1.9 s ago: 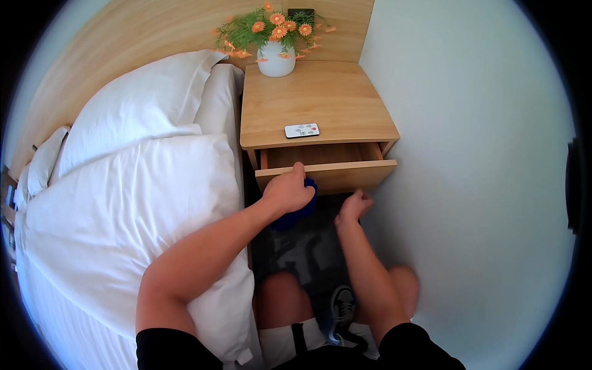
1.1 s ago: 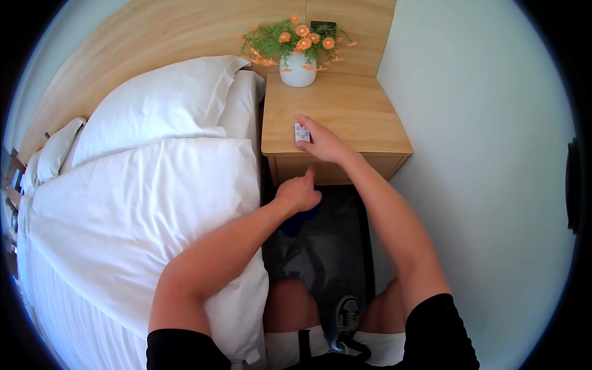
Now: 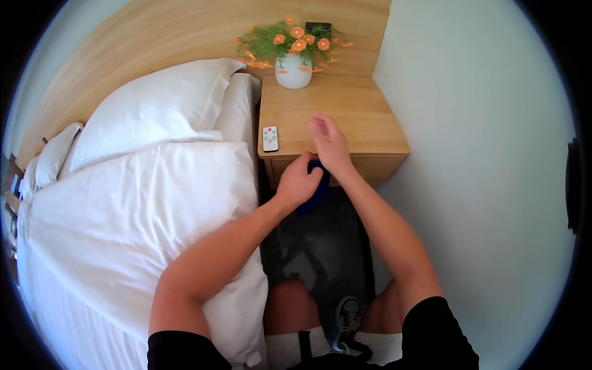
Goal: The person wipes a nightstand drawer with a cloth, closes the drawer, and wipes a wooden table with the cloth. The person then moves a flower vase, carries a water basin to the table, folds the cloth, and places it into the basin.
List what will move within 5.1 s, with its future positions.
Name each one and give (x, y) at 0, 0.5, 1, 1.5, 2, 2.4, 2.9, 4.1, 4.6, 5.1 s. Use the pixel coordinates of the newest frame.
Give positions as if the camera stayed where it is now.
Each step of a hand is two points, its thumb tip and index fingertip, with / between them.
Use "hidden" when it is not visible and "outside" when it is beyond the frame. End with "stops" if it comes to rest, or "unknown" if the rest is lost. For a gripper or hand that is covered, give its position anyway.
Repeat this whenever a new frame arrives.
blue cloth: (315, 191) (326, 180) (331, 185) (328, 194) hidden hidden hidden hidden hidden hidden
left hand: (315, 172)/(313, 161) (319, 162)/(321, 154) (338, 183)/(337, 184) (336, 207)/(325, 185) unknown
right hand: (305, 131)/(312, 120) (351, 170)/(347, 163) (346, 173)/(351, 164) (354, 190)/(331, 214) unknown

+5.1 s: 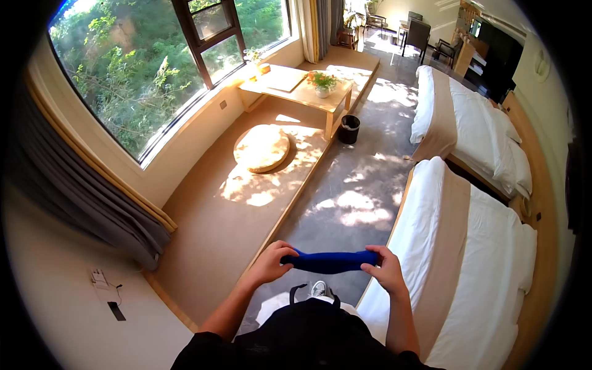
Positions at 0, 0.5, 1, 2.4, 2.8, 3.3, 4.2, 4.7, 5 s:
blue cloth: (329, 262) (342, 132) (345, 69) (290, 92) (289, 94) (289, 95) (296, 96) (283, 94) (276, 94)
left hand: (290, 264)/(295, 254) (316, 133)/(316, 129) (336, 70)/(336, 70) (287, 93)/(284, 96) (288, 96)/(285, 94) (290, 95)/(287, 95) (296, 98)/(293, 97) (282, 95)/(280, 95) (278, 93)/(273, 95)
right hand: (362, 265)/(366, 250) (371, 133)/(374, 132) (352, 67)/(354, 68) (292, 88)/(294, 88) (289, 95)/(288, 93) (290, 97)/(289, 94) (297, 99)/(296, 96) (283, 98)/(282, 95) (277, 98)/(275, 94)

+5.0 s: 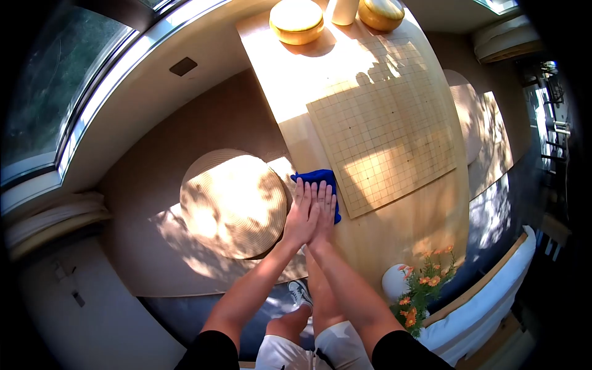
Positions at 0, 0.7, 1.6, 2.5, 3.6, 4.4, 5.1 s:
blue cloth: (317, 190) (279, 90) (322, 196) (316, 83) (345, 119) (374, 182) (368, 51)
left hand: (316, 206)/(306, 184) (278, 91)/(265, 81) (309, 191)/(298, 172) (301, 66)/(299, 57) (348, 138)/(341, 114) (372, 204)/(372, 182) (375, 59)/(364, 42)
right hand: (305, 207)/(313, 184) (267, 109)/(275, 83) (314, 212)/(327, 194) (330, 69)/(333, 57) (350, 129)/(354, 109) (375, 195)/(382, 177) (374, 51)/(374, 37)

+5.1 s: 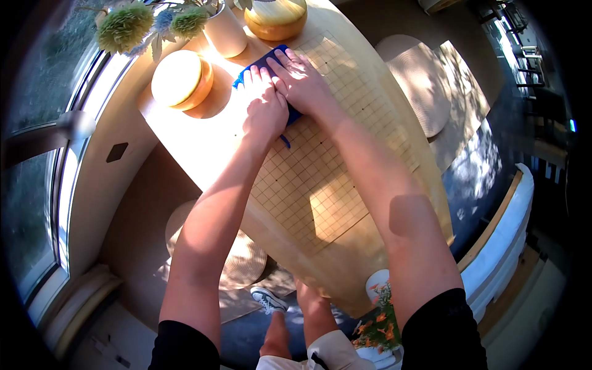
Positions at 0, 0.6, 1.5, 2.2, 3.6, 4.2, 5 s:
blue cloth: (270, 81) (361, 170) (332, 63) (402, 177) (435, 299) (390, 300) outside
white vase with orange and white flowers: (382, 289) (382, 289) (382, 289) (382, 289) (383, 288) (377, 285) outside
left hand: (280, 89)/(263, 69) (373, 197)/(362, 171) (343, 57)/(326, 36) (414, 209)/(409, 182) (375, 304)/(389, 283) (382, 300)/(392, 279) outside
right hand: (276, 79)/(272, 59) (371, 182)/(371, 161) (335, 48)/(330, 31) (412, 190)/(415, 170) (447, 301)/(444, 296) (392, 304)/(391, 287) outside

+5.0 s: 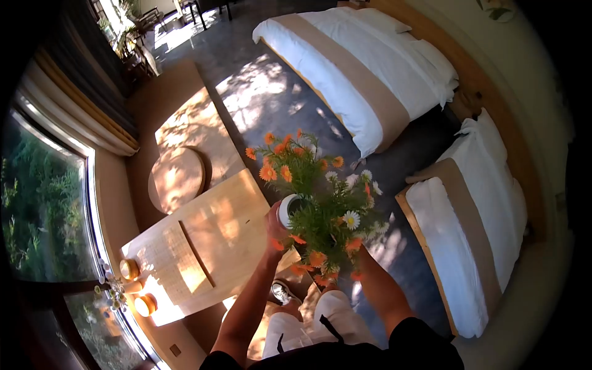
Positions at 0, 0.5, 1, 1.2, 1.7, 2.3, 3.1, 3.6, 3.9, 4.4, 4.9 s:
blue cloth: (350, 217) (433, 190) (463, 137) (470, 124) (479, 100) (481, 92) (479, 110) (474, 115) stops
white vase with orange and white flowers: (296, 213) (434, 167) (482, 117) (482, 97) (481, 84) (483, 80) (479, 75) (473, 82) (475, 81) (468, 81) (471, 83)
left hand: (304, 222)/(281, 201) (438, 170)/(414, 145) (482, 121)/(463, 106) (478, 98)/(464, 86) (479, 87)/(470, 80) (482, 75)/(477, 75) (477, 73)/(473, 73) (471, 82)/(470, 80) (473, 80)/(471, 78) (466, 79)/(463, 79) (469, 81)/(466, 81)
right hand: (315, 223)/(307, 208) (441, 162)/(438, 153) (481, 124)/(482, 120) (483, 103)/(486, 101) (483, 92)/(484, 93) (481, 88)/(484, 87) (482, 108)/(481, 111) (473, 114)/(478, 119) (472, 110)/(474, 116) (470, 105)/(470, 109) (472, 110)/(472, 112)

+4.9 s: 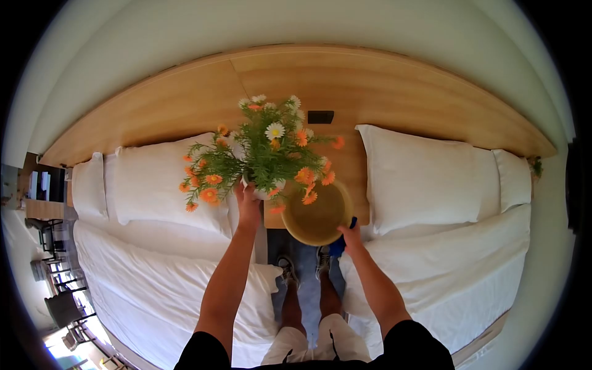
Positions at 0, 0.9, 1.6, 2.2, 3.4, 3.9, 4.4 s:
blue cloth: (340, 242) (357, 280) (363, 281) (360, 289) outside outside outside
white vase with orange and white flowers: (263, 181) (316, 178) (315, 178) (315, 183) (316, 191) (316, 191) hidden
yellow water basin: (317, 211) (334, 249) (340, 250) (336, 257) outside outside outside
left hand: (251, 186)/(244, 174) (313, 179)/(308, 181) (312, 183)/(307, 179) (311, 185)/(308, 189) outside outside outside
right hand: (339, 227)/(343, 217) (354, 267)/(359, 255) (360, 268)/(365, 255) (357, 275)/(363, 260) outside/(284, 354) outside outside

